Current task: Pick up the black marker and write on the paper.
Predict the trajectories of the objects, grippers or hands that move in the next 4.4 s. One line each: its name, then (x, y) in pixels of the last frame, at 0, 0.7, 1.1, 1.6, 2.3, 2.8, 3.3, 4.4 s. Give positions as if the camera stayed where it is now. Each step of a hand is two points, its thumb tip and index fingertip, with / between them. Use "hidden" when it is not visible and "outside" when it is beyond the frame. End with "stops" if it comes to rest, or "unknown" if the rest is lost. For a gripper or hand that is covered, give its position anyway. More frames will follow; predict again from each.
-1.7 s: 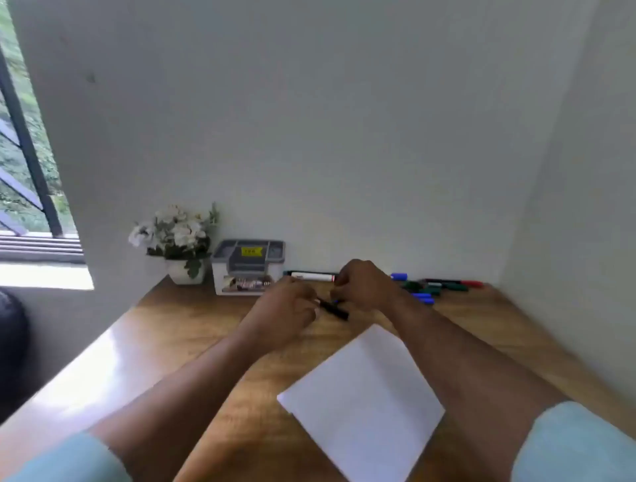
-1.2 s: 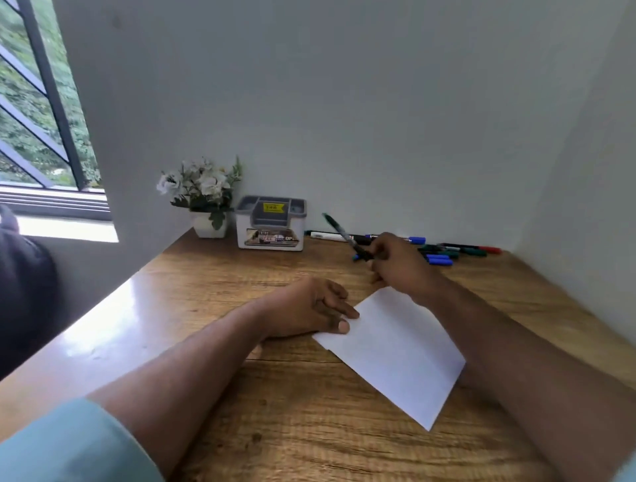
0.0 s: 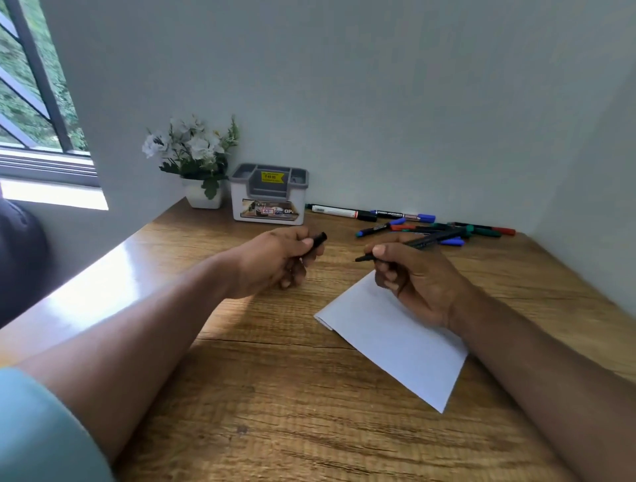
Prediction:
black marker with green end: (412, 244) (374, 262) (370, 265) (368, 267) (370, 265) (371, 261) stops
slim black marker cap: (315, 242) (307, 271) stops
left hand: (311, 240)/(321, 255) (326, 305)/(312, 293) (321, 303)/(320, 292) stops
right hand: (369, 253)/(363, 253) (334, 285)/(329, 294) (330, 289)/(325, 297) (327, 294)/(323, 300) (328, 292)/(326, 298) (329, 290)/(328, 295) stops

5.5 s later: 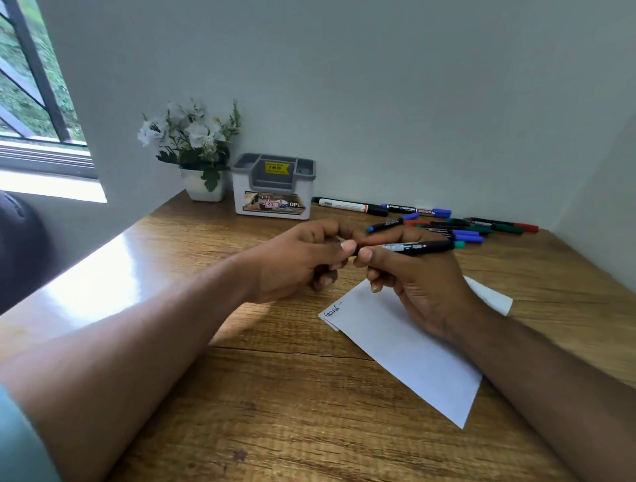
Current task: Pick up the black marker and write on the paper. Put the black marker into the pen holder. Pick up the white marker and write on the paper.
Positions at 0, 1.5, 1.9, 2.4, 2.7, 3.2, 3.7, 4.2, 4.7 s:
black marker with green end: (407, 248) (296, 138) (257, 142) (254, 153) stops
slim black marker cap: (350, 250) (287, 131) (266, 128) (256, 147) stops
white whiteboard marker: (352, 207) (352, 207) (352, 207) (352, 207) (352, 207) (354, 206) (403, 187) (414, 254) (431, 233)
thick black marker cap: (378, 210) hidden hidden hidden hidden hidden (363, 211) (365, 261) (316, 246)
left hand: (354, 243)/(363, 247) (224, 169)/(222, 161) (228, 204)/(231, 174) (230, 202)/(231, 172) (316, 230)/(336, 208) (314, 227)/(326, 220) (358, 214)/(352, 193) (368, 267)/(371, 254) (316, 237)/(330, 250)
right hand: (361, 254)/(361, 244) (292, 142)/(287, 137) (238, 156)/(256, 136) (293, 160)/(297, 153) (369, 206)/(359, 198) (370, 209)/(363, 199) (373, 204)/(373, 202) (381, 236)/(368, 255) (391, 218)/(378, 234)

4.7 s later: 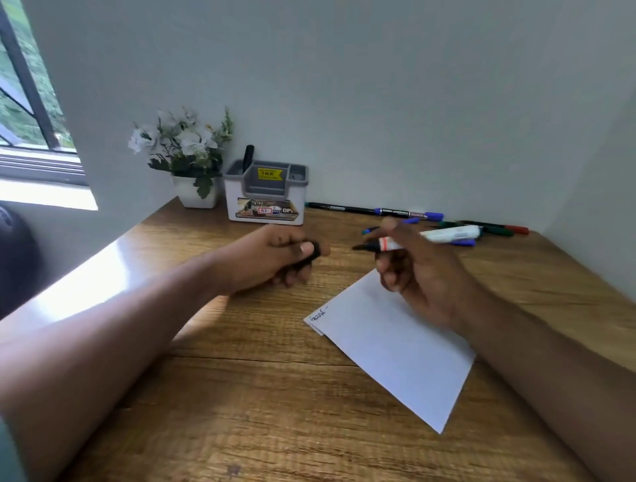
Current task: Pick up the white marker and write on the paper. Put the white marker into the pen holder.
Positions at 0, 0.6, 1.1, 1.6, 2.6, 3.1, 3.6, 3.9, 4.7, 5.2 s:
white whiteboard marker: (422, 238) (363, 258) (359, 267) (362, 265) (367, 256) (369, 255) (377, 252) (371, 256) (379, 249) (381, 235)
thick black marker cap: (309, 253) (295, 274) (295, 274) (294, 274) (294, 274) (294, 274) (294, 274) (295, 274) (328, 256) (339, 255)
left hand: (309, 244)/(323, 256) (320, 310)/(301, 295) (319, 310)/(302, 295) (319, 310)/(302, 295) (320, 310)/(301, 295) (319, 308)/(302, 295) (319, 309)/(302, 296) (318, 310)/(301, 296) (339, 266)/(343, 253) (339, 251)/(332, 248)
right hand: (383, 224)/(370, 240) (340, 280)/(341, 286) (333, 289)/(335, 295) (335, 288)/(339, 295) (339, 279)/(345, 290) (341, 276)/(347, 285) (345, 272)/(349, 280) (339, 277)/(345, 286) (355, 255)/(353, 247) (345, 244)/(347, 261)

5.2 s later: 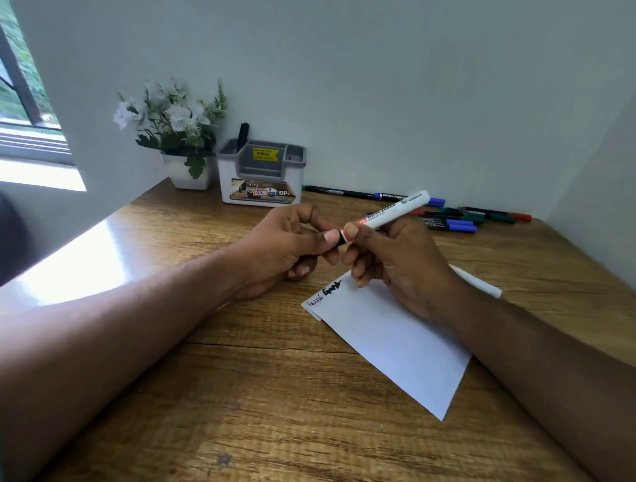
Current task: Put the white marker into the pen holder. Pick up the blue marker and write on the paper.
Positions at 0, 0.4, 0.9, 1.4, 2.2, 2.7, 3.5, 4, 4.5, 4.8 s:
white whiteboard marker: (383, 217) (321, 201) (229, 108) (219, 143) stops
thick black marker cap: (337, 238) (303, 208) (231, 84) (217, 133) (216, 138) stops
blue marker with black barrel: (439, 227) (439, 227) hidden hidden hidden (426, 223) (396, 211) (442, 192) (399, 231) (407, 223)
blue marker cap: (462, 229) (462, 229) hidden hidden hidden hidden (354, 229) (337, 220) (304, 249) (306, 251)
left hand: (337, 234)/(330, 231) (306, 180)/(307, 199) (217, 197)/(221, 166) (222, 193)/(213, 154) (334, 231)/(347, 220) (334, 233)/(338, 230) (381, 234)/(385, 238) (383, 220)/(357, 222) (334, 283)/(345, 268) (336, 290)/(354, 256)
right hand: (344, 227)/(345, 245) (332, 203)/(327, 189) (228, 118)/(233, 115) (223, 155)/(213, 127) (392, 205)/(378, 198) (411, 220)/(409, 214) (377, 189)/(375, 209) (445, 158)/(418, 185) (367, 235)/(358, 235) (359, 247)/(357, 247)

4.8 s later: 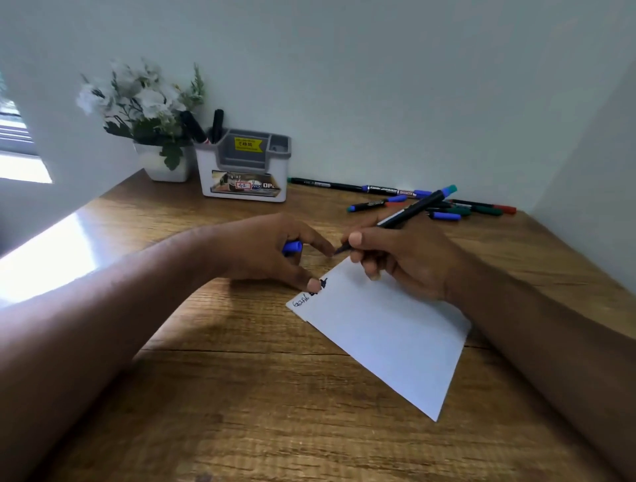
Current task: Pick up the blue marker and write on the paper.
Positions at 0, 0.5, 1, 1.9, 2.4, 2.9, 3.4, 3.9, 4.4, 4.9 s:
blue marker with black barrel: (397, 218) (380, 231) (379, 231) (381, 229) (383, 226) (384, 225) (388, 224) (385, 226) (404, 210) (396, 215)
blue marker cap: (292, 246) (290, 250) (290, 250) (291, 250) (290, 251) (290, 250) (291, 249) (291, 249) (297, 232) (307, 223)
left hand: (324, 288)/(342, 251) (320, 289)/(345, 262) (320, 291)/(344, 265) (318, 288)/(343, 265) (319, 288)/(344, 265) (318, 288)/(342, 266) (317, 286)/(343, 261) (320, 285)/(343, 261) (324, 245)/(317, 239) (327, 237)/(322, 232)
right hand: (348, 242)/(346, 243) (337, 256)/(335, 263) (334, 260)/(336, 266) (337, 256)/(338, 263) (340, 253)/(340, 261) (341, 253)/(342, 258) (348, 251)/(347, 259) (342, 250)/(341, 258) (351, 225)/(363, 219) (358, 216)/(374, 212)

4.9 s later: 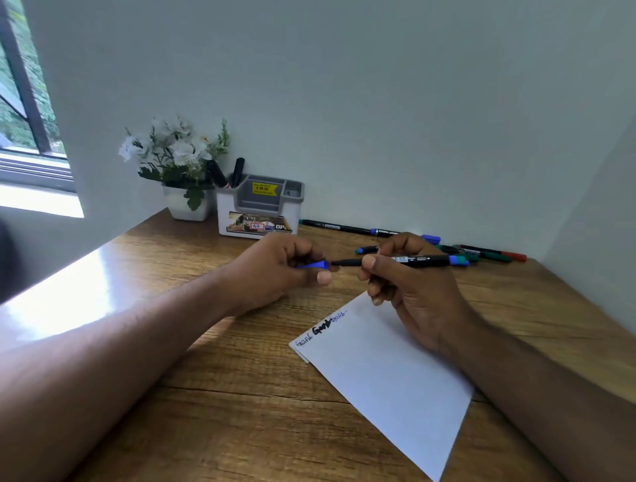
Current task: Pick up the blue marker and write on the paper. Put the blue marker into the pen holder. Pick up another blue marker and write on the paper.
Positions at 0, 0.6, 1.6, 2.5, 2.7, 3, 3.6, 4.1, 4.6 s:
blue marker with black barrel: (400, 261) (392, 254) (369, 263) (313, 178) (301, 177) (289, 184) stops
blue marker cap: (315, 265) (315, 268) (324, 282) (329, 176) (307, 168) (289, 180) stops
blue marker with black barrel: (372, 249) (372, 249) (372, 249) (372, 249) (372, 249) (372, 249) (350, 223) (382, 257) (396, 259)
blue marker cap: hidden hidden hidden hidden hidden hidden (319, 245) (332, 268) (312, 286)
left hand: (334, 279)/(330, 274) (339, 281)/(329, 251) (334, 263)/(343, 238) (285, 238)/(275, 201) (285, 238)/(281, 204) (292, 247)/(293, 219) (336, 254)/(332, 219) (344, 270)/(328, 282) (338, 308)/(328, 300)
right hand: (364, 260)/(379, 257) (359, 256)/(367, 257) (340, 273)/(340, 265) (316, 180)/(320, 172) (291, 187)/(296, 155) (353, 226)/(344, 208) (358, 216)/(368, 212) (361, 243)/(343, 259) (367, 269)/(363, 277)

